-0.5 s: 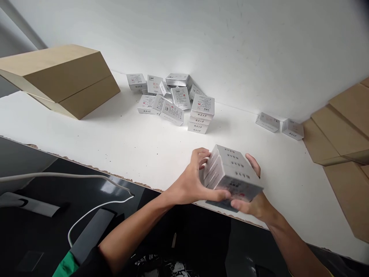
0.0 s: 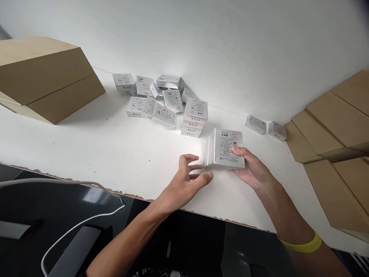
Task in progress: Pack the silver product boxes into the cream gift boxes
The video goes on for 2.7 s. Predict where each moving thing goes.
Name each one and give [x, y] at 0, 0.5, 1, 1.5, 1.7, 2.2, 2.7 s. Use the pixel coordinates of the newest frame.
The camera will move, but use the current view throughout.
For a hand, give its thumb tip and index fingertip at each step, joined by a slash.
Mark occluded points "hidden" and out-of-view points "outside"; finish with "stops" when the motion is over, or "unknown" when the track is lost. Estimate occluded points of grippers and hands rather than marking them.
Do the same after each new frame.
stack of four silver boxes: [225, 149] [234, 133] [228, 127] [225, 130] [224, 132] [227, 134] [229, 129]
left hand: [211, 170]/[197, 160] [199, 181]/[187, 166] [195, 191]/[189, 170] [192, 188]/[188, 170] [191, 185]/[187, 170] [210, 163]/[217, 142] [225, 145]/[221, 128]
right hand: [230, 147]/[223, 143] [235, 131]/[229, 130] [225, 123]/[218, 126] unknown

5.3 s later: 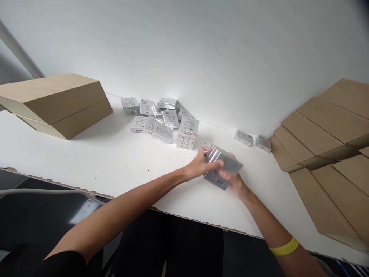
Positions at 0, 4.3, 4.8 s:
stack of four silver boxes: [222, 166] [209, 133] [209, 133]
left hand: [222, 163]/[212, 151] [231, 196]/[221, 194] [200, 141]/[185, 125]

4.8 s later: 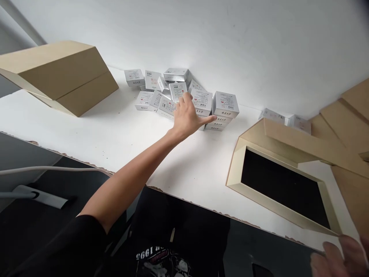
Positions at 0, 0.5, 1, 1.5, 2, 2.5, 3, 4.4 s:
cream gift box: [283, 188] [279, 185] [287, 189] [280, 191] [276, 193] [276, 195] [278, 198] [273, 193]
silver product box: [201, 102] [208, 94] [251, 162] [252, 197] [248, 190] [248, 190] hidden hidden
silver product box: [202, 113] [202, 113] [202, 113] [202, 113] [202, 104] [196, 102] [302, 177] [253, 190]
left hand: [212, 120]/[193, 99] [232, 94]/[210, 79] [288, 212]/[287, 196] [301, 194]/[273, 188] [207, 116]/[195, 91] [197, 110]/[185, 96] [312, 197]/[322, 166] [203, 123]/[192, 106]

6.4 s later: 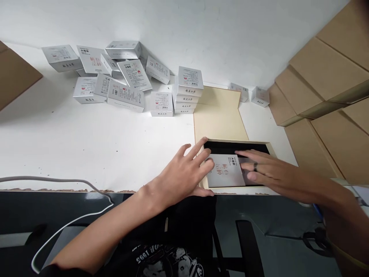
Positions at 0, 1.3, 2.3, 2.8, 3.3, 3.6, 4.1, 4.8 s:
silver product box: [251, 171] hidden hidden [267, 166] [256, 168] [254, 170] [253, 170] [256, 173]
silver product box: [161, 104] [222, 163] [229, 164] [240, 160] [226, 168] [221, 165] stops
left hand: [215, 197]/[207, 165] [230, 221]/[232, 211] [224, 192]/[227, 184] [221, 187]/[225, 180] [221, 186]/[224, 181] [234, 185]/[240, 166] [228, 185]/[231, 168] [228, 192]/[244, 155]
right hand: [251, 173]/[246, 173] [246, 152]/[234, 147] [216, 178]/[224, 155] [251, 178]/[244, 138] [251, 192]/[239, 167] [245, 189]/[243, 171] [247, 189]/[240, 175] [253, 190]/[247, 180]

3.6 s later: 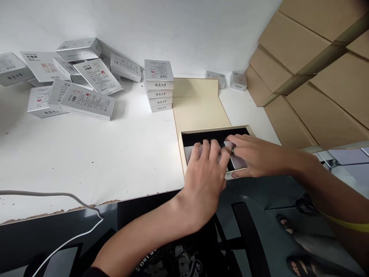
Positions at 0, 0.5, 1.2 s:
left hand: [219, 173]/[221, 154] [214, 175]/[215, 158] [215, 181]/[224, 143]
right hand: [231, 175]/[227, 158] [233, 175]/[225, 163] [238, 174]/[232, 166]

